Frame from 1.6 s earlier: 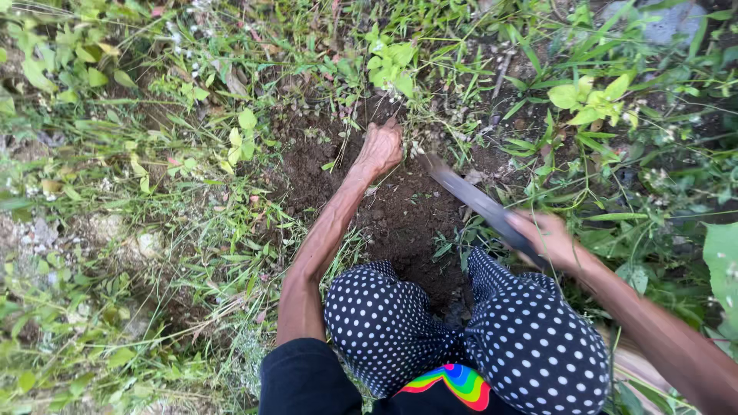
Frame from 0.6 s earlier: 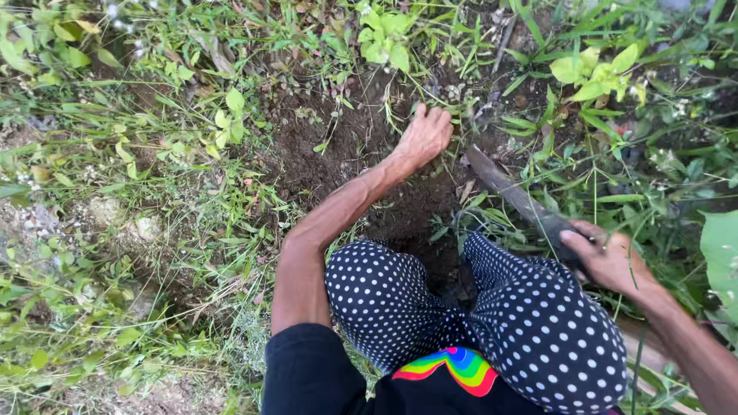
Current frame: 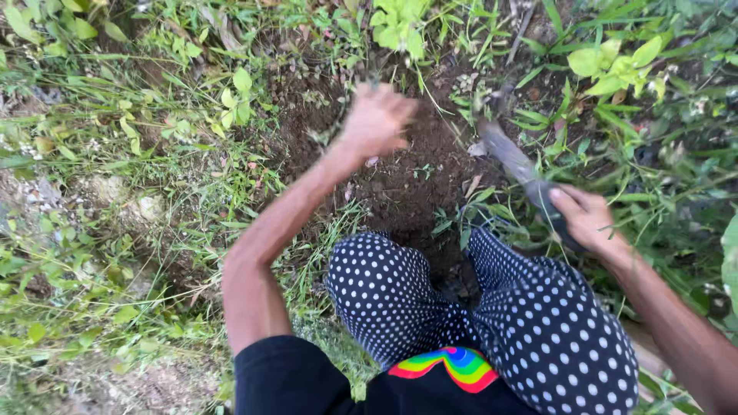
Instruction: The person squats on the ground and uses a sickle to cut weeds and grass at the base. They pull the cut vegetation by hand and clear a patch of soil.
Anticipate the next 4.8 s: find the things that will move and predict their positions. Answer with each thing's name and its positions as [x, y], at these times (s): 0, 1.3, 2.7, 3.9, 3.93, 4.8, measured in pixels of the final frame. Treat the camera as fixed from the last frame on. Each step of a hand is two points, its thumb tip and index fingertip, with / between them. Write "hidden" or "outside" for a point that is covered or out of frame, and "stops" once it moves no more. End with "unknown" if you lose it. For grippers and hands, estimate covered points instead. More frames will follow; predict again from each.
machete with black handle: [525, 173] [484, 154] [450, 66] [432, 154] [442, 163] [413, 152]
left hand: [403, 148]/[402, 108] [427, 82]/[417, 73] [398, 107]/[390, 108] [374, 136]/[376, 135] [367, 146]/[368, 146] [375, 119]/[349, 106]
right hand: [558, 200]/[551, 199] [529, 190]/[527, 175] [472, 117]/[473, 103] [468, 184]/[466, 162] [481, 190]/[478, 167] [438, 171]/[440, 157]

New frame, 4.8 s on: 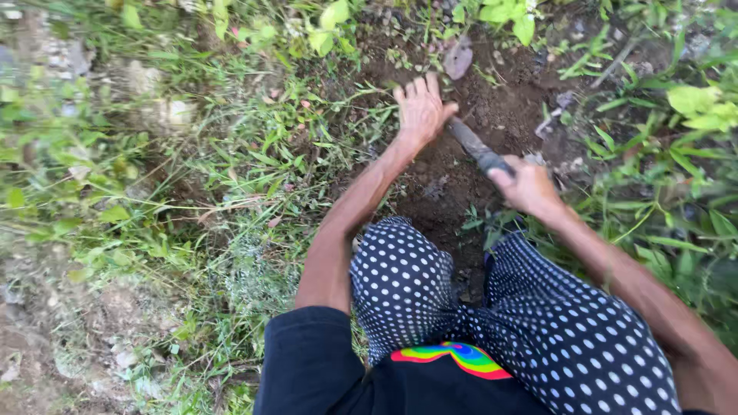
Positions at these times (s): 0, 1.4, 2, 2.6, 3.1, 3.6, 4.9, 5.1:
machete with black handle: [475, 146] [560, 219] [550, 185] [539, 144] [530, 131] [550, 188] [556, 270] hidden
left hand: [446, 102]/[426, 80] [418, 162]/[412, 143] [421, 114]/[423, 110] [481, 82]/[483, 76] [523, 88]/[524, 81] [553, 101]/[557, 97] [525, 238]/[547, 224] [569, 268]/[587, 266]
right hand: [495, 173]/[498, 161] [582, 237]/[582, 229] [577, 209]/[568, 208] [562, 185]/[557, 184] [538, 170]/[540, 158] [548, 228]/[555, 223] [556, 291]/[567, 280] [534, 308]/[537, 294]

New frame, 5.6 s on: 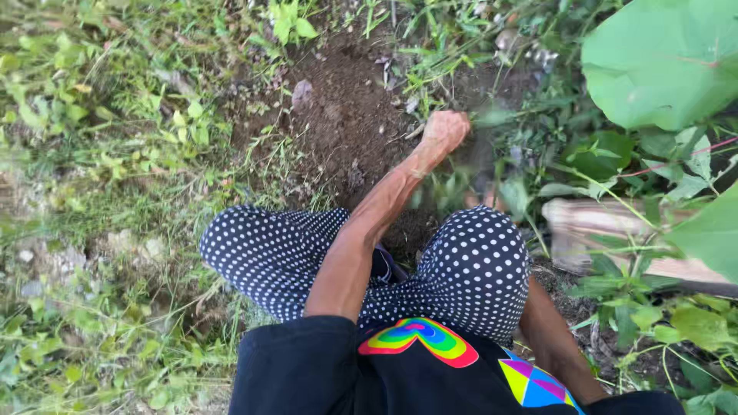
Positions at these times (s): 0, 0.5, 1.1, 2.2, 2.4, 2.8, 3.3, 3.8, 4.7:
machete with black handle: hidden hidden [571, 97] [568, 30] [536, 44] [520, 44] [489, 79] [484, 97] [467, 59]
bunch of long flowering weeds: hidden hidden [532, 35] [460, 124] [484, 91] [409, 114] [374, 119] [381, 116] [373, 95]
left hand: [455, 130]/[454, 131] [412, 139]/[410, 141] [547, 165]/[556, 151] [545, 111]/[507, 58] [503, 126]/[482, 94] [441, 97]/[436, 97] [440, 98]/[436, 100] [439, 95]/[436, 99] [433, 87]/[431, 89]
right hand: [492, 186]/[506, 176] [496, 182]/[511, 172] [590, 65]/[611, 58] [510, 100]/[524, 88] [500, 106]/[509, 91] [536, 99]/[547, 76] [503, 135]/[516, 119] [484, 142]/[503, 133] [480, 133]/[488, 120]

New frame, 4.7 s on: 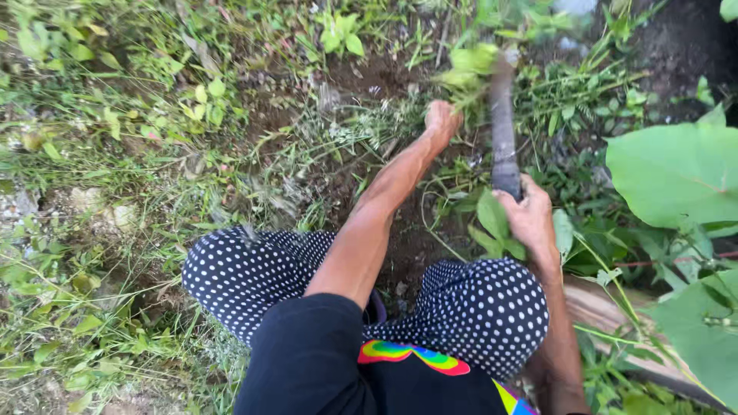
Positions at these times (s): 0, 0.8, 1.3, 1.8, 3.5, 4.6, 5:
machete with black handle: [503, 127] [660, 158] [533, 156] [490, 173] [477, 143] [585, 52] [559, 64]
bunch of long flowering weeds: [392, 124] [396, 126] [390, 124] [387, 122] [385, 103] [336, 132] [316, 128]
left hand: [450, 134]/[448, 135] [450, 132]/[448, 132] [443, 125]/[442, 125] [448, 114]/[452, 109] [442, 129]/[447, 121] [394, 116]/[392, 117] [375, 109]/[373, 108]
right hand: [498, 197]/[506, 186] [573, 184]/[590, 171] [516, 211]/[526, 201] [476, 231]/[477, 228] [478, 187]/[495, 168] [501, 108]/[517, 97] [516, 129]/[538, 111]

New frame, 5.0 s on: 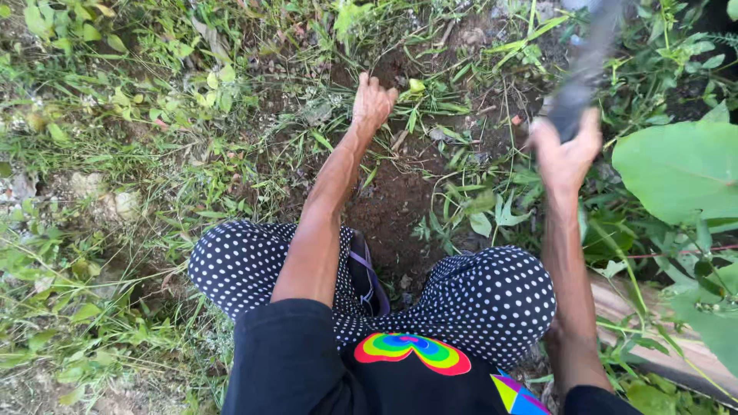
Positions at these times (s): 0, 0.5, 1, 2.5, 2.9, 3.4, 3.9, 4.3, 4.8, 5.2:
machete with black handle: [586, 69] [484, 172] [488, 175] [485, 163] [486, 178] [477, 139] [485, 134] [488, 132] [496, 170] [505, 149]
bunch of long flowering weeds: [329, 121] [305, 121] [306, 115] stops
left hand: [386, 103]/[384, 102] [358, 115]/[352, 93] [401, 108]/[406, 98] [471, 103]/[482, 98] [488, 123]/[486, 126] [402, 95]/[382, 92] [486, 62]/[484, 62] [476, 75]/[463, 88] [422, 88]/[405, 71] [533, 84]/[550, 74]
right hand: [536, 133]/[560, 115] [486, 213]/[485, 205] [487, 195]/[477, 197] [485, 184]/[476, 191] [490, 202]/[479, 205] [483, 162]/[473, 168] [486, 150]/[479, 155] [488, 171]/[500, 172] [505, 187]/[490, 194] [507, 166]/[492, 171]

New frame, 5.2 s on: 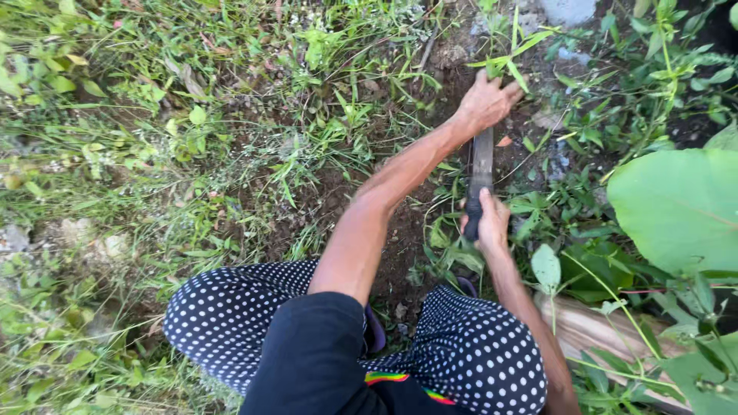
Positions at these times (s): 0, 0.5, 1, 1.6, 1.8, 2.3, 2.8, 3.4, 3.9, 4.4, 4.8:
machete with black handle: [481, 167] [485, 134] [497, 203] [497, 193] [508, 155] [441, 196] [439, 174] [433, 147] [429, 184] [408, 178] [431, 174]
thin dry stick: [429, 48] [429, 48] [429, 48] [429, 48] [429, 48] [429, 48] [429, 48] [429, 48] [420, 82] [416, 98] [428, 96]
bright green grass tuft: [510, 58] [484, 41] [383, 91] [358, 121] [358, 121] [358, 121] [358, 121] hidden hidden hidden hidden
left hand: [502, 97]/[517, 86] [493, 73]/[491, 76] [439, 114]/[427, 97] [507, 121]/[505, 118] [499, 126]/[499, 123] [406, 128]/[417, 103] [435, 138]/[425, 144] [423, 154]/[404, 108] [404, 120]/[398, 124] [387, 178]/[380, 123] [419, 135]/[395, 122]
right hand: [485, 185]/[472, 191] [485, 155]/[486, 158] [494, 229]/[486, 228] [494, 215]/[482, 213] [494, 192]/[500, 193] [461, 222]/[454, 228] [449, 208]/[454, 207] [444, 190]/[447, 193] [444, 222]/[451, 218] [431, 218]/[435, 217] [441, 206]/[444, 206]

